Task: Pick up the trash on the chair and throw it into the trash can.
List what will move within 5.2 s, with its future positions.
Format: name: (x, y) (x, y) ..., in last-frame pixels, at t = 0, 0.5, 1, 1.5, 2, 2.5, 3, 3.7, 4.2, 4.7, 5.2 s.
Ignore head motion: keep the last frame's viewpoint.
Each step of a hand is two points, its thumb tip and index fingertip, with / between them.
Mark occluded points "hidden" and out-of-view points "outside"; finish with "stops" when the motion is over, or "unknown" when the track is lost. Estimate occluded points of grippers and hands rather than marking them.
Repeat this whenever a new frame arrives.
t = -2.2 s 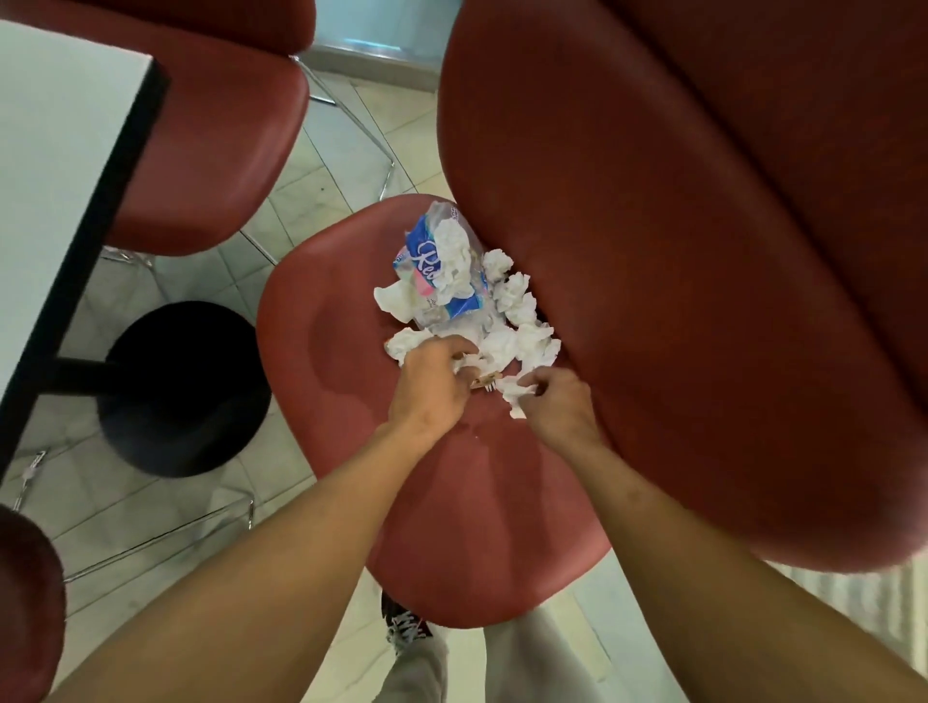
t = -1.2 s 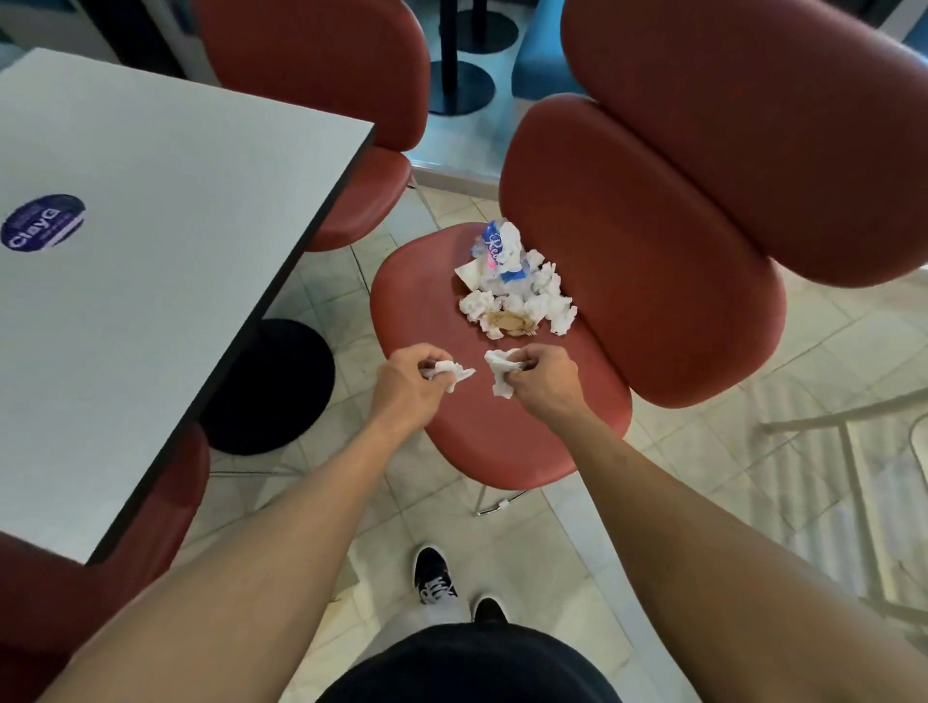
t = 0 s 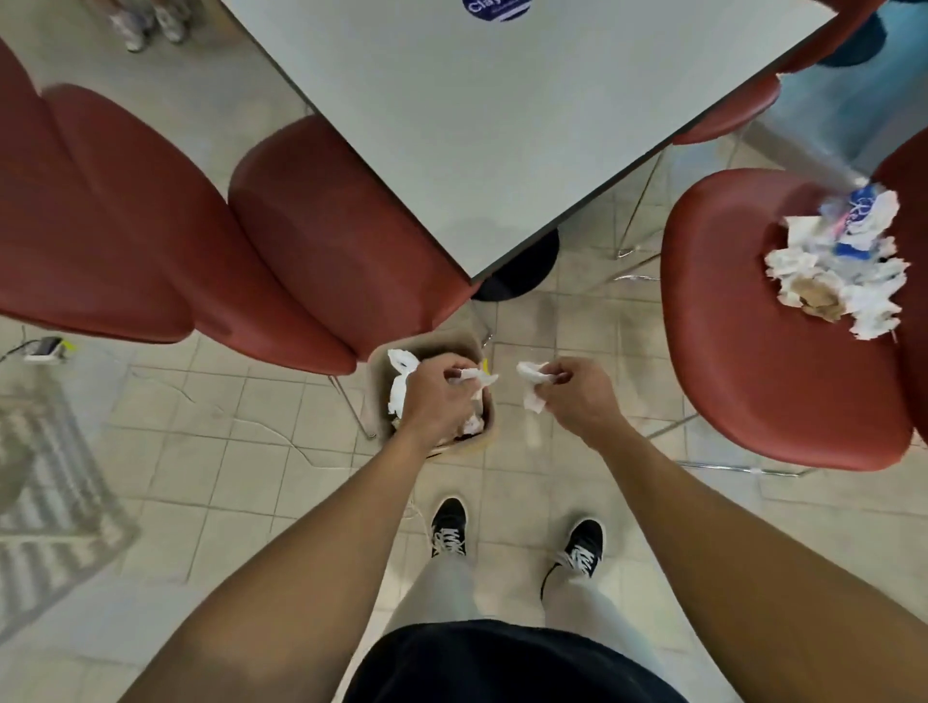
small crumpled white tissue: (476, 377) (397, 396) hidden hidden hidden hidden hidden hidden hidden hidden hidden
crumpled white tissue: (534, 381) (436, 348) hidden hidden hidden hidden hidden hidden hidden hidden hidden
crumpled brown napkin: (816, 297) (816, 297) (816, 297) (816, 297) (816, 297) (816, 297) (816, 297) (858, 298) (865, 275) (811, 269) (701, 324)
crumpled white tissue: (860, 297) (860, 297) (860, 297) (860, 297) (860, 297) (860, 297) (860, 297) (878, 288) (918, 286) (877, 291) (764, 324)
left hand: (481, 381)/(479, 376) (406, 402)/(404, 378) (479, 387)/(482, 377) (717, 374)/(725, 366) (863, 312)/(867, 304) (916, 281)/(922, 275) (856, 302)/(836, 278) (849, 282)/(857, 284) (874, 252)/(865, 257) (825, 245)/(813, 250) (702, 315)/(698, 318)
right hand: (543, 384)/(535, 378) (444, 355)/(443, 338) (524, 372)/(530, 359) (816, 386)/(805, 372) outside/(922, 326) outside (896, 301)/(895, 286) (892, 292)/(894, 287) outside (913, 295)/(916, 281) (809, 330)/(805, 312)

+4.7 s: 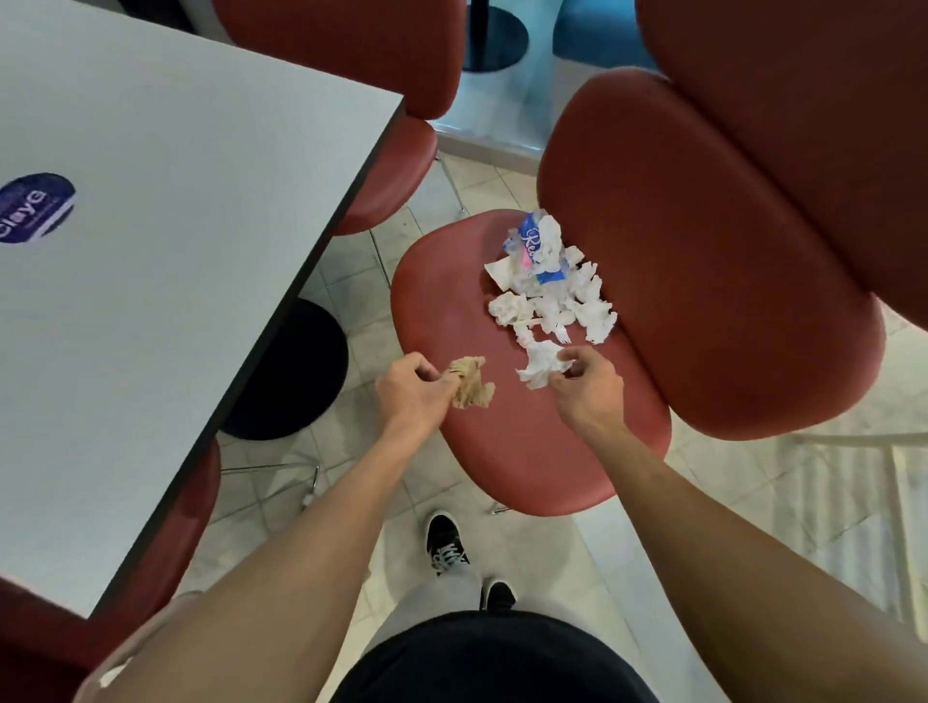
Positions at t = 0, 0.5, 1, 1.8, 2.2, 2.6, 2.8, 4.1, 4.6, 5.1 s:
crumpled brown napkin: (470, 383) (388, 506) (195, 685) (104, 702) (115, 693) stops
crumpled white tissue: (542, 362) (454, 462) (291, 609) (168, 649) stops
white tissue wad: (509, 307) (509, 307) (509, 307) (509, 307) (509, 307) (509, 307) (509, 307) (516, 313) (514, 332) (526, 324)
twisted white tissue: (596, 320) (596, 320) (596, 320) (596, 320) (596, 320) (596, 320) (596, 320) (590, 321) (581, 333) (589, 335)
left hand: (452, 376)/(445, 385) (356, 534)/(350, 545) outside outside (184, 694)/(190, 685) (394, 567)/(397, 555) (454, 515)/(461, 506) (528, 304)/(529, 292) (508, 316)/(515, 310) (528, 309)/(525, 303)
right hand: (558, 372)/(556, 354) (470, 483)/(462, 461) (279, 652)/(273, 628) outside/(152, 669) (261, 649)/(272, 617) (451, 554)/(453, 528) (518, 498)/(520, 481) (595, 313)/(594, 296) (592, 323)/(590, 311) (609, 322)/(597, 314)

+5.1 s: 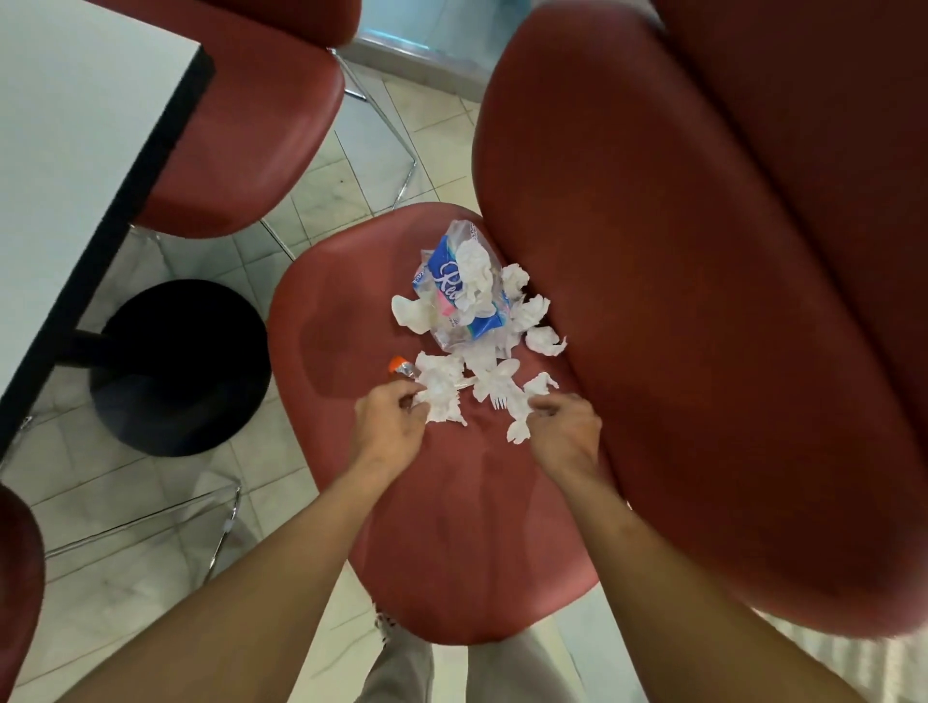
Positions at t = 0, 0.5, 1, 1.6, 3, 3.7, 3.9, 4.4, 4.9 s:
white tissue wad: (438, 394) (359, 498) (271, 633) outside outside hidden hidden hidden hidden
twisted white tissue: (526, 406) (437, 501) (358, 628) outside outside hidden hidden hidden hidden
left hand: (423, 402)/(423, 386) (319, 544)/(330, 545) outside outside outside outside outside (284, 676)/(289, 650) (400, 475)/(398, 458)
right hand: (541, 419)/(529, 400) (457, 560)/(434, 549) outside outside outside outside outside (391, 653)/(390, 605) (478, 453)/(472, 437)

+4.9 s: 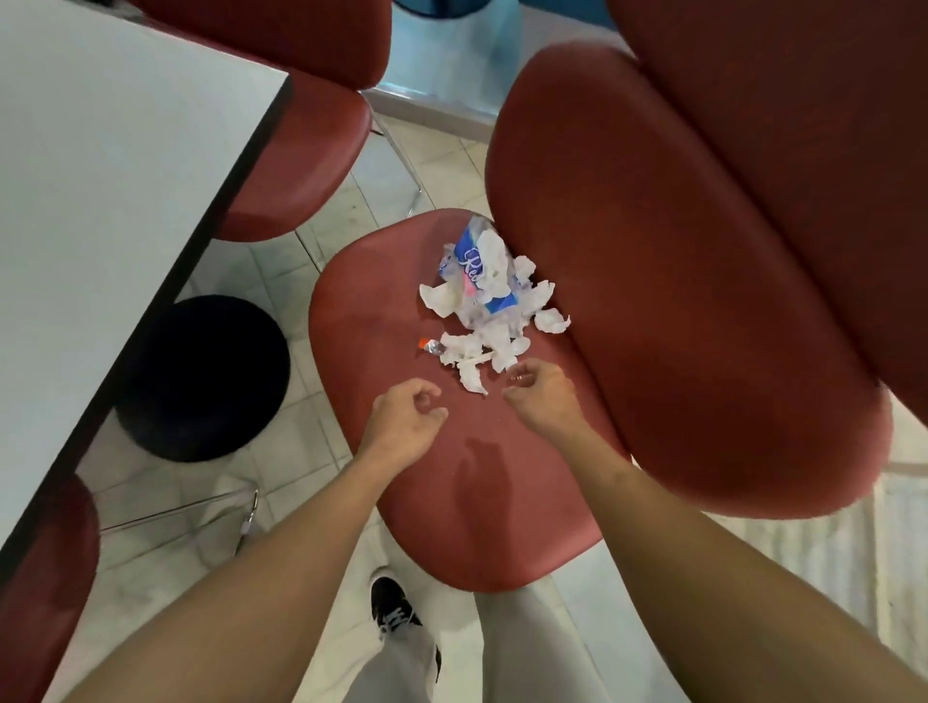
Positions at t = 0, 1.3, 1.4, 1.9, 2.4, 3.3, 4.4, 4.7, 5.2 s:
orange and blue candy wrapper: (429, 345) (434, 375) (431, 379) (383, 468) (290, 590) hidden outside stops
bent white tissue scrap: (465, 359) (466, 377) (466, 378) (467, 384) stops
ragged white tissue: (503, 345) (502, 342) (501, 348) (446, 467) (357, 616) outside outside hidden hidden
left hand: (446, 410)/(443, 396) (443, 370)/(442, 366) (439, 377)/(439, 374) (378, 491)/(375, 495) (275, 641)/(280, 649) outside outside outside outside/(292, 697)
right hand: (511, 387)/(504, 377) (518, 354)/(497, 339) (518, 361)/(496, 345) (479, 484)/(450, 463) (392, 619)/(358, 602) outside outside outside outside/(374, 647)

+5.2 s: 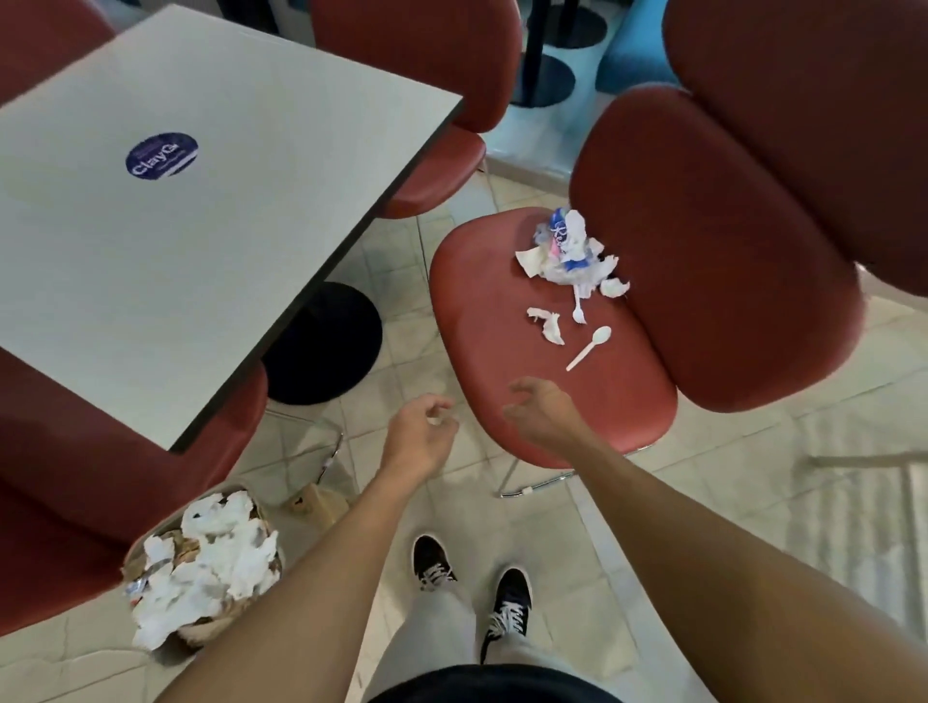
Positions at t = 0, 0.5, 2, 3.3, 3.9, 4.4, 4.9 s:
bent white tissue scrap: (548, 325) (548, 325) (556, 323) (497, 360) (422, 454) (185, 531) (146, 564)
small white tissue wad: (613, 288) (613, 288) (596, 289) (541, 348) (466, 422) (236, 496) (202, 535)
left hand: (453, 416)/(455, 404) (522, 344)/(524, 336) (549, 322)/(552, 318) (504, 366)/(500, 359) (434, 461)/(427, 453) (194, 540)/(182, 534) (146, 579)/(141, 572)
right hand: (505, 410)/(506, 388) (588, 343)/(588, 330) (613, 296)/(606, 287) (552, 358)/(553, 348) (472, 443)/(477, 429) (228, 512)/(245, 490) (193, 560)/(210, 533)

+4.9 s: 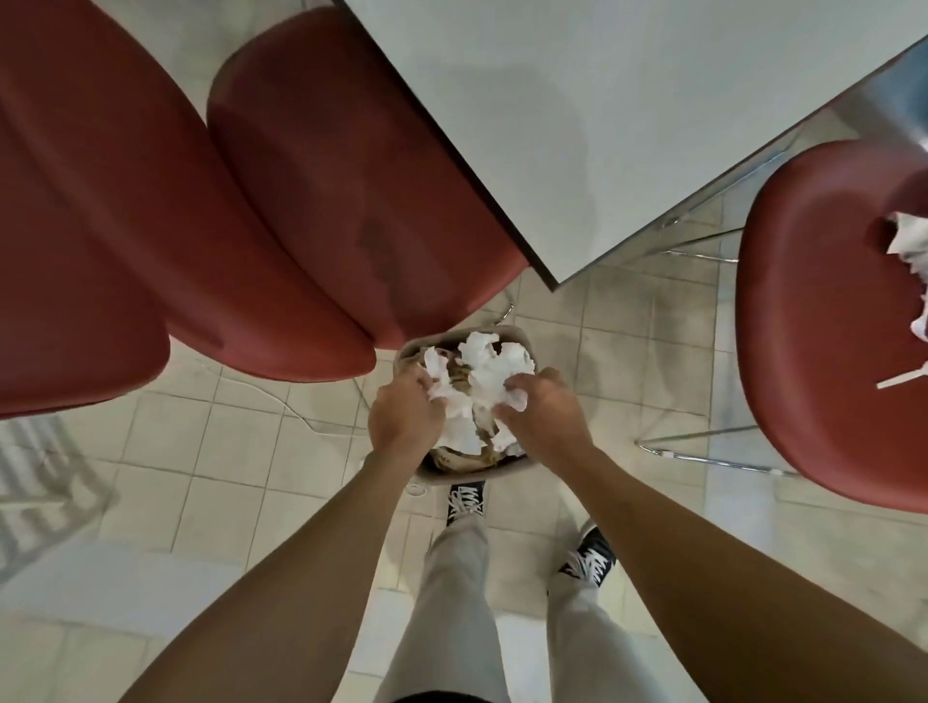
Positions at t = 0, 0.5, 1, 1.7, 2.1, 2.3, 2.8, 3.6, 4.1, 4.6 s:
small white tissue wad: (502, 380) (485, 400) hidden hidden hidden hidden hidden hidden hidden hidden
left hand: (440, 395)/(433, 385) (456, 399)/(454, 386) (598, 395)/(598, 388) outside outside outside outside outside outside outside
right hand: (496, 403)/(506, 381) (490, 410)/(491, 385) (656, 424)/(644, 387) outside outside outside outside outside outside outside

